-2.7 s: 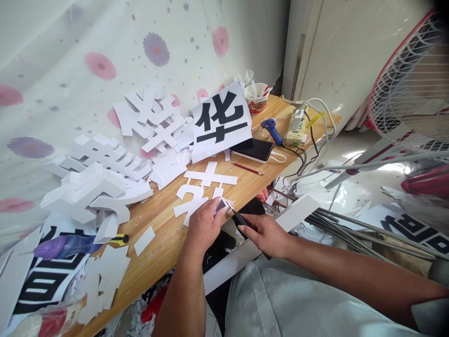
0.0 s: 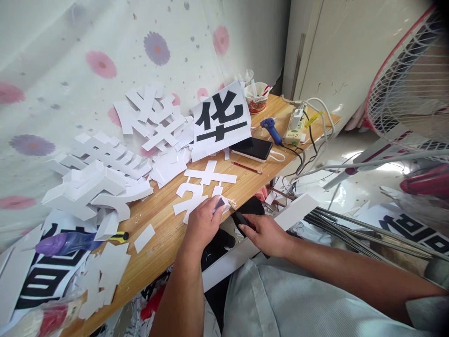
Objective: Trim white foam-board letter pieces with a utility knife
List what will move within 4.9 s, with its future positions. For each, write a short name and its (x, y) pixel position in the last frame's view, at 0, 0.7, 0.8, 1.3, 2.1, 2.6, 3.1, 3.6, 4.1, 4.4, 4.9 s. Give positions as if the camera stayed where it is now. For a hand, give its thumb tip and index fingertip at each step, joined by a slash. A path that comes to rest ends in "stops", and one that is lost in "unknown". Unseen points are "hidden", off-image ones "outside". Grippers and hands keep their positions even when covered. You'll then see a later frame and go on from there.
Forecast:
black utility knife: (248, 227) (247, 226) (247, 227) (247, 226) (246, 227) (248, 228) (248, 225) (255, 231) (255, 227) (256, 225) (252, 239)
white foam letter stroke with raised walls: (218, 205) (217, 205) (218, 204) (218, 205) (218, 205) (218, 205) (217, 205) (211, 206) (202, 214) (202, 220) (194, 222)
left hand: (221, 206)/(222, 197) (221, 206)/(223, 197) (221, 206)/(223, 197) (221, 206)/(223, 197) (222, 206)/(223, 198) (222, 206)/(223, 198) (221, 205)/(221, 197) (215, 207)/(217, 199) (204, 218)/(207, 206) (213, 226)/(214, 218) (239, 225)/(240, 226)
right hand: (241, 226)/(239, 229) (240, 226)/(235, 226) (241, 227)/(237, 228) (240, 226)/(236, 226) (240, 227)/(237, 227) (243, 227)/(244, 231) (244, 228)/(244, 230) (247, 226)/(244, 226) (249, 225)/(246, 224) (252, 220)/(257, 235) (253, 238)/(258, 252)

